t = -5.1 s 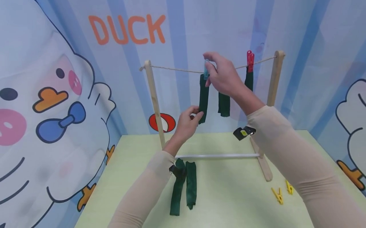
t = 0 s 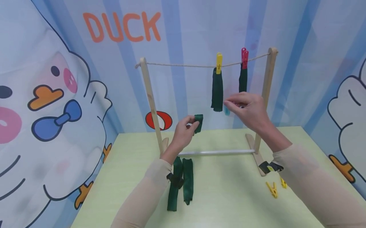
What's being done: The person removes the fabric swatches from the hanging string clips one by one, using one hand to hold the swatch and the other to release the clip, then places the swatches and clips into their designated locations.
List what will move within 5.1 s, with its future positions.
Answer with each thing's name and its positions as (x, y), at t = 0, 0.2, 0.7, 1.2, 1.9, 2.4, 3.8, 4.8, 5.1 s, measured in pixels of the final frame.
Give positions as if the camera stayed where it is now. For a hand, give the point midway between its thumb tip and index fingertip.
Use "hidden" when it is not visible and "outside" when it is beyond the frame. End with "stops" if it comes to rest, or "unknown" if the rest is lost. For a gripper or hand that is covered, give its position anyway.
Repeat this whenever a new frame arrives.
light blue clothespin: (227, 108) (233, 115) (258, 127) (276, 145) (280, 155) (289, 163) (296, 185) stops
narrow dark green fabric swatch: (198, 123) (199, 125) (200, 138) (198, 145) (200, 157) (200, 164) (201, 178) stops
left hand: (198, 121) (198, 123) (199, 135) (198, 141) (199, 150) (198, 161) (197, 178) stops
right hand: (221, 103) (227, 109) (250, 118) (268, 135) (271, 144) (276, 150) (281, 172) stops

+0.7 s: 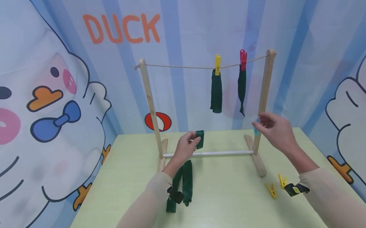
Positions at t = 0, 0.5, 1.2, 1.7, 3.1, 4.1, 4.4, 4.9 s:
light blue clothespin: (257, 128) (274, 146) (279, 156) (287, 163) (294, 185) stops
narrow dark green fabric swatch: (200, 139) (197, 146) (199, 158) (199, 165) (200, 179) stops
left hand: (198, 136) (197, 142) (198, 151) (197, 162) (196, 179) stops
right hand: (249, 119) (267, 136) (269, 145) (275, 151) (280, 172) (279, 174) (280, 174) (283, 169)

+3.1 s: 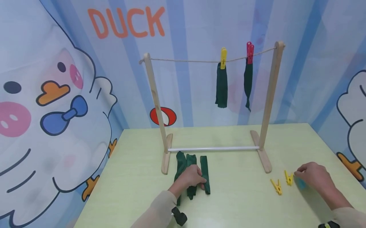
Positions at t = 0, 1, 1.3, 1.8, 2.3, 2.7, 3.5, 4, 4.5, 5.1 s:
left hand: (200, 174) (200, 177) (201, 177) (201, 175) (199, 161) (200, 142) (202, 120) (207, 109) (209, 102) (211, 100)
right hand: (287, 169) (286, 171) (286, 171) (290, 166) (287, 150) (275, 140) (256, 121) (249, 110) (242, 99) (234, 79)

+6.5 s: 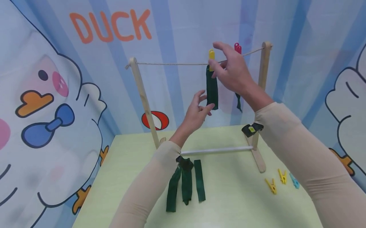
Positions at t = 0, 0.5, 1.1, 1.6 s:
left hand: (207, 97) (208, 97) (210, 104) (210, 106)

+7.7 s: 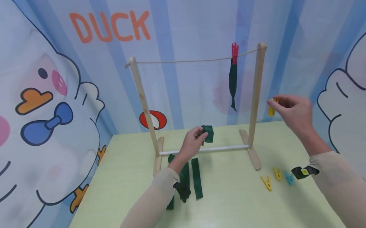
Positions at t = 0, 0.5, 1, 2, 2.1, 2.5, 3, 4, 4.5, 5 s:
yellow clothespin: (272, 108) (279, 126) (286, 145) (295, 165) (296, 166) (297, 170) (298, 175) (299, 178) stops
wide dark green fabric swatch: (208, 134) (208, 141) (207, 146) (211, 159) (211, 160) (211, 166) (211, 172) (210, 175) stops
left hand: (205, 131) (205, 138) (205, 142) (208, 154) (208, 155) (207, 162) (207, 175) (205, 176) stops
right hand: (263, 102) (270, 118) (275, 135) (285, 155) (285, 156) (286, 159) (286, 164) (286, 166) stops

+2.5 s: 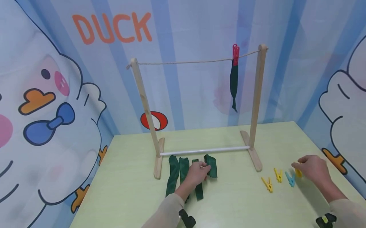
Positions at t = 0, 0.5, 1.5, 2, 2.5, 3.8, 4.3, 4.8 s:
yellow clothespin: (299, 172) (299, 177) (300, 179) stops
wide dark green fabric swatch: (212, 167) (212, 173) (210, 176) stops
left hand: (208, 162) (208, 176) (206, 177) (206, 178) (205, 179) (206, 166) (206, 157) (210, 145)
right hand: (288, 160) (287, 165) (287, 168) (290, 168) (290, 169) (287, 156) (281, 149) (276, 136)

